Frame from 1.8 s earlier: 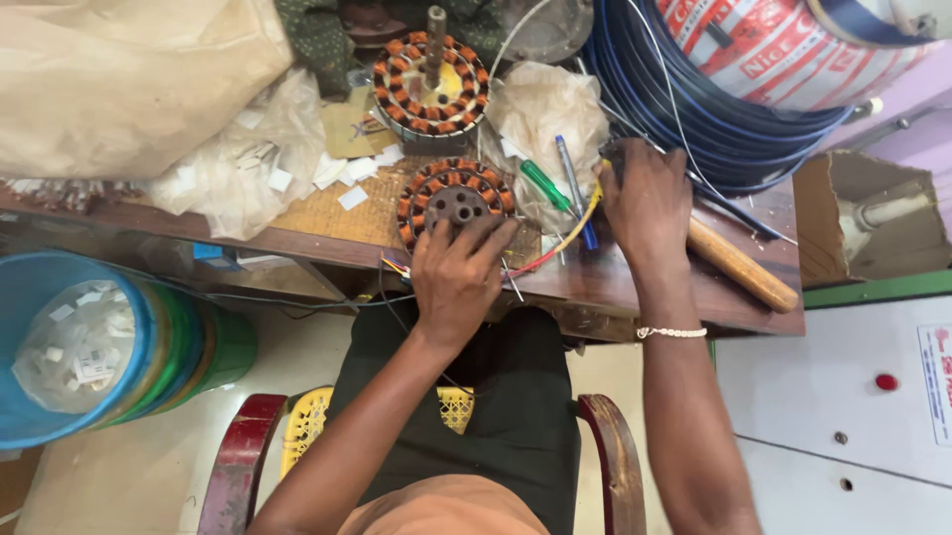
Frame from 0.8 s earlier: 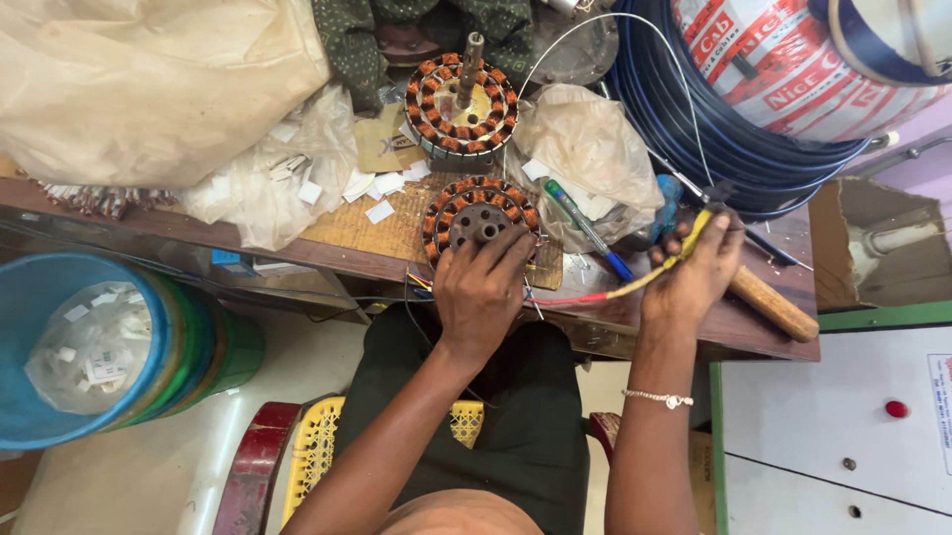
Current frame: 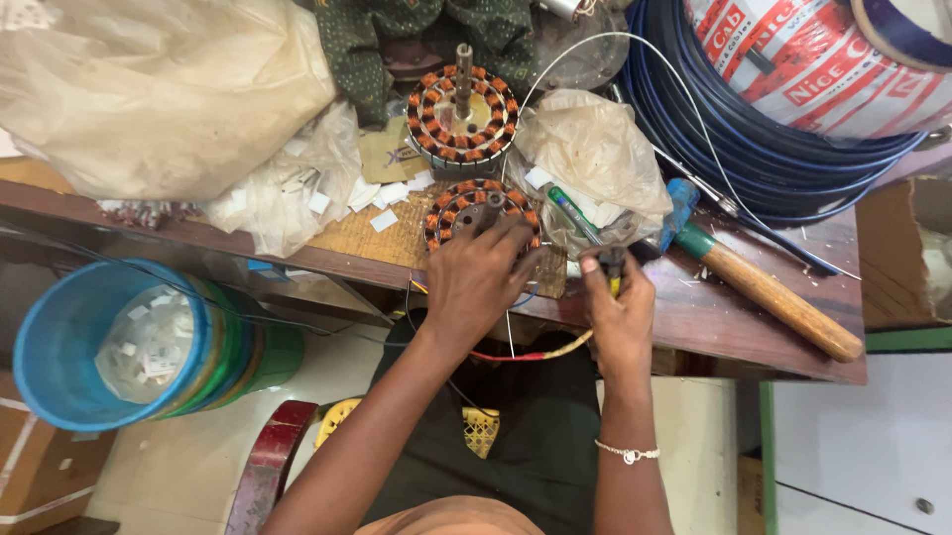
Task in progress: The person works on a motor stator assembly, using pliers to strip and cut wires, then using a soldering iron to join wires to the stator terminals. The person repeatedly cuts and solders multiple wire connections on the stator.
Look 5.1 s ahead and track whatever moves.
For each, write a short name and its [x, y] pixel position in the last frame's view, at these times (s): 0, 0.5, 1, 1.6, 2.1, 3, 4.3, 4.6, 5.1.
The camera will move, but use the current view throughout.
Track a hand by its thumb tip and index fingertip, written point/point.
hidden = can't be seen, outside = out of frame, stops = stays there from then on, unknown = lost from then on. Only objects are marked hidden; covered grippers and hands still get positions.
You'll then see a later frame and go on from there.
yellow-taped soldering tool with cable: [614, 276] [610, 281] [613, 282] [612, 242] [588, 243] [579, 247] [582, 245] [588, 232] [585, 240]
left hand: [545, 251]/[528, 232] [537, 261]/[519, 244] [520, 268]/[511, 216] [532, 263]/[540, 235] [539, 251]/[535, 235] [532, 250]/[526, 237] stops
right hand: [586, 259]/[584, 259] [583, 265]/[574, 267] [590, 289]/[585, 243] [604, 247]/[592, 227] [587, 248]/[580, 247] [580, 249]/[580, 239] [583, 251]/[581, 244] [582, 234]/[577, 235] [552, 245]/[553, 245]

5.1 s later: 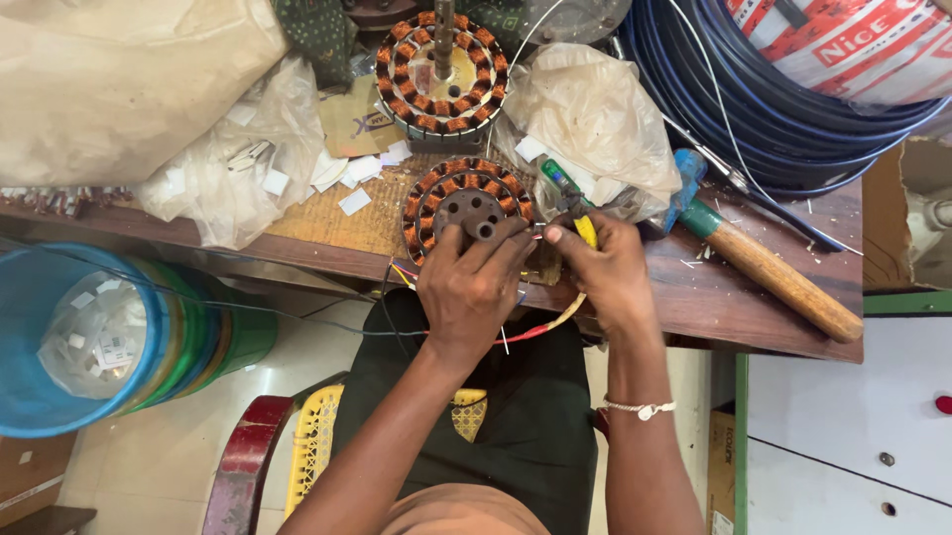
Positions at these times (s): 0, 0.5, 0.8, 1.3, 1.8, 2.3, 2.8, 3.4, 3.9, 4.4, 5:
yellow-taped soldering tool with cable: [585, 227] [587, 232] [576, 242] [573, 241] stops
right hand: [548, 233]/[549, 231] [592, 244]/[583, 235] [576, 250]/[571, 247] stops

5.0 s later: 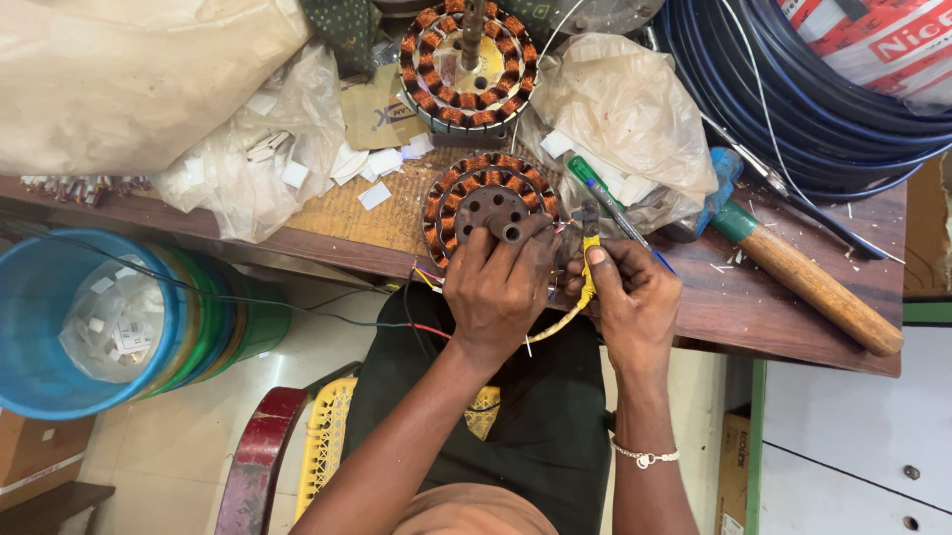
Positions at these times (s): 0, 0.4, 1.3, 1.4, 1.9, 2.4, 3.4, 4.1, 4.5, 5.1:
yellow-taped soldering tool with cable: [591, 242] [591, 241] [592, 242] [591, 242] [591, 242] [592, 241] [592, 244] [626, 233] [626, 226] [630, 244]
left hand: [550, 240]/[541, 227] [551, 238]/[541, 227] [549, 239]/[543, 227] [550, 238]/[542, 228] [549, 240]/[540, 229] [542, 244]/[539, 227] [553, 239]/[541, 227] [508, 289]/[513, 270] [536, 287]/[543, 265] [544, 271]/[535, 249]
right hand: [593, 250]/[586, 248] [593, 251]/[586, 250] [593, 251]/[586, 249] [594, 251]/[587, 250] [592, 252]/[588, 249] [594, 251]/[589, 250] [593, 255]/[589, 254] [626, 240]/[618, 241] [629, 236]/[618, 234] [622, 257]/[621, 248]

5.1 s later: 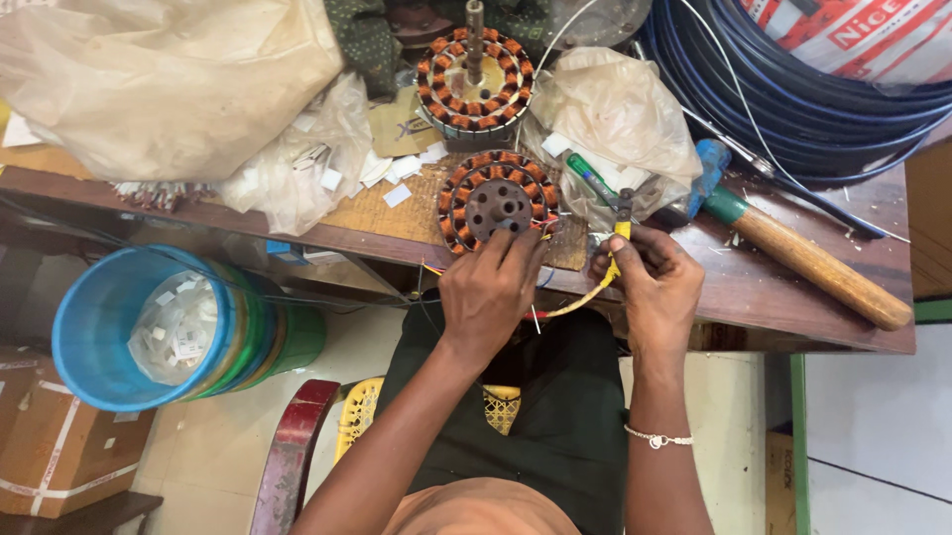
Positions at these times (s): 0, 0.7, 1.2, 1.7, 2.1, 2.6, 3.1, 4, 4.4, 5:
yellow-taped soldering tool with cable: [622, 229] [591, 243] [598, 232] [588, 238] stops
right hand: [615, 241]/[615, 234] [591, 252]/[587, 249] [598, 241]/[593, 240] [588, 247]/[585, 248] stops

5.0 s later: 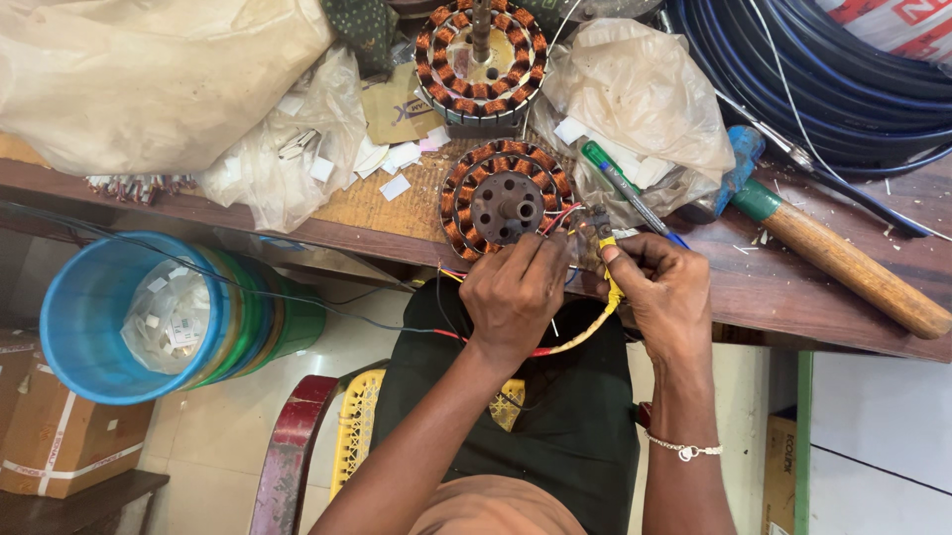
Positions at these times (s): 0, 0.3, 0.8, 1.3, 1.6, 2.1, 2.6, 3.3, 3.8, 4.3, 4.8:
yellow-taped soldering tool with cable: [607, 242] [607, 242] [606, 243] [618, 240] [631, 235] [640, 236] [664, 220] [679, 212] [690, 225] [650, 247] [661, 246]
left hand: [566, 244]/[557, 237] [566, 244]/[558, 235] [568, 243]/[555, 240] [568, 241]/[554, 239] [584, 286]/[539, 261] [529, 280]/[532, 264] [562, 268]/[564, 250] [550, 269]/[565, 242] [577, 258]/[579, 240] [577, 251]/[579, 233] [570, 254]/[587, 225]
right hand: [607, 251]/[605, 251] [608, 251]/[606, 253] [608, 250]/[605, 254] [615, 247]/[613, 249] [627, 243]/[626, 243] [638, 243]/[638, 245] [661, 225]/[656, 229] [670, 219]/[669, 215] [694, 236]/[684, 225] [607, 246]/[603, 240] [617, 235]/[626, 224]

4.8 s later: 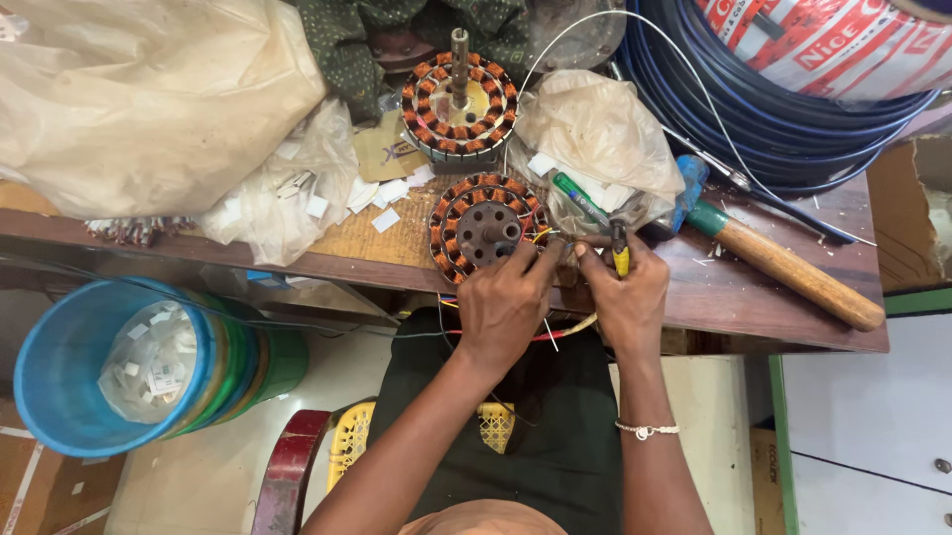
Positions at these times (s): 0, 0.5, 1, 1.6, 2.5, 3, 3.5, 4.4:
yellow-taped soldering tool with cable: [620, 257] [646, 255] [603, 245] [595, 246] stops
left hand: [542, 267]/[555, 240] [548, 258]/[541, 248] [551, 252]/[539, 258] [541, 250]/[535, 248] stops
right hand: [582, 249]/[589, 239] [628, 255]/[624, 234] [597, 257]/[593, 250] stops

